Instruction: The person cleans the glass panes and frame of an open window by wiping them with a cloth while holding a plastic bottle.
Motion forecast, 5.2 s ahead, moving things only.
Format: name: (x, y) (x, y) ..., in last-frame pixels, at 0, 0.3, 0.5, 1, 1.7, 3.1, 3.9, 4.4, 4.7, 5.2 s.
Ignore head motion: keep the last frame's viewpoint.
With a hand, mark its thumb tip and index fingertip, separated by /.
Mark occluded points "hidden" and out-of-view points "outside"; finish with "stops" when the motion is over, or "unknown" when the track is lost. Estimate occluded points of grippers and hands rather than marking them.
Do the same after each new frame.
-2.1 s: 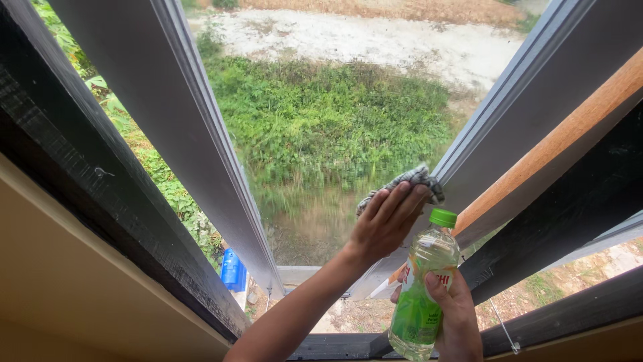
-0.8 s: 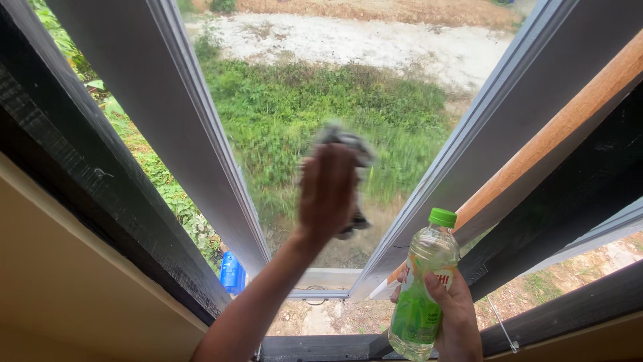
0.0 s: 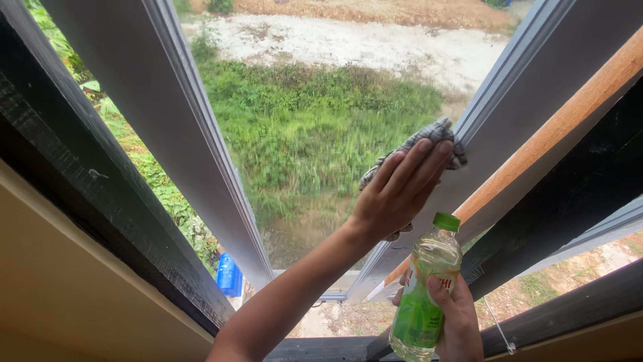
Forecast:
gray striped cloth: (414, 161) (311, 154) (261, 148) (424, 142) (325, 124) (442, 87) (396, 76) (350, 128) (261, 159) (398, 195)
plastic bottle with green cap and label: (427, 289) (421, 288) (413, 287) (414, 289) (410, 290) (420, 286) (406, 289) (413, 291) (404, 294) (427, 307)
left hand: (435, 180)/(448, 155) (317, 144)/(302, 124) (271, 151)/(237, 124) (453, 162)/(464, 134) (334, 105)/(329, 78) (469, 109)/(497, 71) (416, 76)/(417, 31) (378, 133)/(370, 98) (269, 164)/(246, 135) (415, 212)/(420, 193)
right hand: (437, 278)/(421, 262) (428, 276)/(411, 258) (418, 274)/(403, 255) (421, 280)/(406, 263) (416, 278)/(399, 261) (428, 276)/(410, 260) (411, 278)/(394, 263) (419, 282)/(405, 264) (409, 283)/(396, 267) (436, 299)/(422, 275)

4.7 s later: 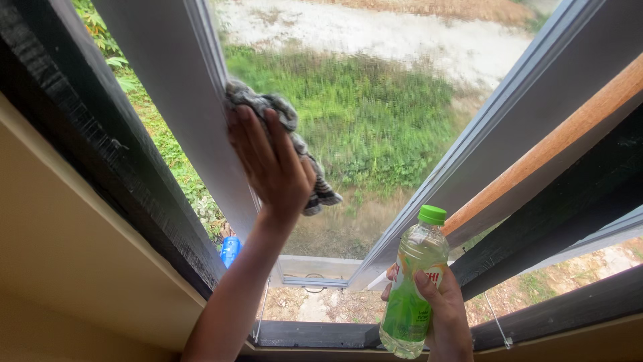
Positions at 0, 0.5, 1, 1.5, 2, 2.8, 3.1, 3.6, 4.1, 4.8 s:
gray striped cloth: (281, 141) (413, 185) (285, 196) (287, 203) (287, 203) (286, 203) (284, 203) (289, 202) (375, 187) (295, 142)
plastic bottle with green cap and label: (415, 283) (437, 296) (421, 290) (399, 286) (403, 287) (397, 289) (347, 300) (361, 295) (396, 291) (404, 284)
left hand: (288, 146)/(269, 115) (429, 204)/(435, 184) (288, 197)/(274, 178) (289, 203)/(279, 183) (291, 205)/(283, 185) (292, 205)/(283, 187) (295, 205)/(283, 187) (296, 207)/(285, 187) (390, 200)/(405, 183) (304, 134)/(273, 107)
right hand: (422, 272)/(408, 256) (448, 289)/(434, 265) (429, 281)/(411, 260) (406, 276)/(387, 260) (405, 273)/(393, 260) (401, 275)/(390, 266) (343, 294)/(334, 281) (363, 290)/(351, 269) (408, 285)/(386, 262) (416, 280)/(396, 254)

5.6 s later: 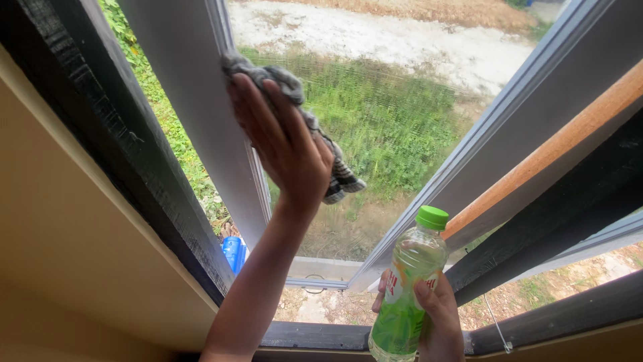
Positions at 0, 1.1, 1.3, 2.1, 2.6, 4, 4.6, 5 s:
gray striped cloth: (291, 123) (334, 126) (438, 133) (353, 129) (431, 125) (316, 83) (405, 125) (308, 174)
plastic bottle with green cap and label: (410, 287) (412, 288) (423, 288) (418, 292) (424, 290) (417, 289) (429, 290) (427, 295)
left hand: (296, 116)/(269, 86) (340, 106)/(329, 85) (457, 145)/(467, 117) (364, 110)/(362, 85) (449, 131)/(469, 110) (313, 57)/(287, 10) (423, 129)/(435, 102) (314, 171)/(297, 151)
right hand: (424, 282)/(402, 255) (425, 283)/(405, 256) (437, 284)/(413, 259) (430, 289)/(407, 260) (439, 285)/(411, 260) (430, 288)/(408, 259) (443, 286)/(417, 259) (442, 289)/(417, 261)

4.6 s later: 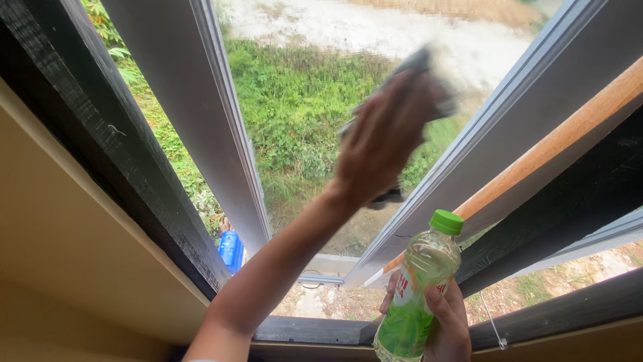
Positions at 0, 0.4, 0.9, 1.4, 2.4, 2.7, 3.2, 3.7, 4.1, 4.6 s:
gray striped cloth: (397, 121) (298, 171) (390, 190) (297, 194) (285, 207) (341, 220) (311, 227) (337, 226) (356, 215) (336, 200)
plastic bottle with green cap and label: (419, 290) (417, 295) (424, 296) (418, 288) (407, 280) (417, 278) (419, 276) (415, 277) (414, 276) (408, 278)
left hand: (415, 125)/(427, 97) (305, 168)/(286, 147) (408, 205)/(414, 185) (304, 193)/(280, 177) (293, 210)/(275, 200) (355, 229)/(352, 212) (318, 243)/(323, 222) (348, 235)/(348, 219) (367, 225)/(375, 213) (350, 196)/(335, 184)
right hand: (433, 286)/(408, 258) (432, 289)/(408, 260) (440, 292)/(415, 266) (431, 284)/(410, 259) (418, 274)/(396, 253) (430, 271)/(409, 248) (432, 268)/(410, 244) (428, 270)/(403, 248) (427, 267)/(405, 247) (423, 272)/(397, 252)

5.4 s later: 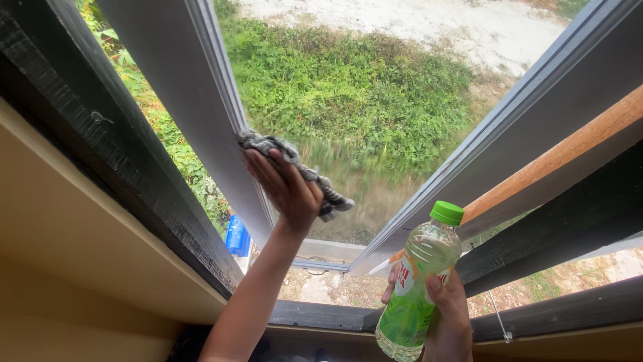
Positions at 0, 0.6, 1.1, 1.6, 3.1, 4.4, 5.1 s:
gray striped cloth: (294, 173) (392, 175) (324, 163) (399, 168) (280, 125) (329, 111) (313, 78)
plastic bottle with green cap and label: (421, 283) (433, 284) (423, 286) (438, 289) (416, 282) (404, 286) (421, 287)
left hand: (304, 173)/(277, 153) (416, 185)/(420, 166) (332, 155)/(312, 139) (422, 178)/(427, 159) (283, 128)/(260, 91) (337, 92)/(340, 65) (336, 52)/(359, 17)
right hand: (435, 276)/(411, 251) (447, 279)/(427, 250) (439, 282)/(414, 253) (455, 285)/(434, 252) (433, 278)/(408, 250) (415, 281)/(395, 253) (436, 286)/(410, 252)

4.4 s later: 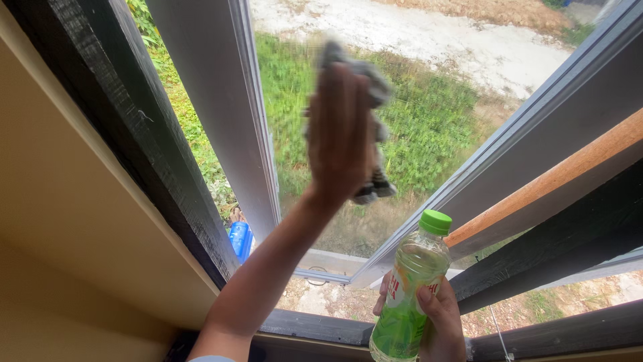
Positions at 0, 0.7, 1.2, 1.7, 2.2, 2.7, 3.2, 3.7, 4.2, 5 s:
gray striped cloth: (350, 121) (339, 90) (419, 95) (461, 99) (347, 70) (515, 85) (301, 100) (405, 159) (377, 180) (305, 183)
plastic bottle with green cap and label: (412, 290) (429, 291) (427, 289) (428, 287) (423, 288) (434, 288) (418, 284) (407, 286) (420, 291) (420, 283)
left hand: (357, 103)/(364, 79) (360, 68)/(386, 38) (439, 88)/(453, 54) (482, 111)/(512, 80) (342, 49)/outside (541, 106)/(591, 60) (306, 89)/(284, 51) (432, 166)/(434, 142) (391, 180)/(395, 163) (307, 184)/(292, 159)
right hand: (424, 285)/(404, 259) (444, 290)/(419, 258) (440, 288)/(417, 258) (441, 286)/(418, 258) (437, 287)/(415, 256) (449, 285)/(428, 256) (432, 282)/(409, 252) (421, 286)/(396, 261) (433, 290)/(411, 261) (431, 273)/(412, 258)

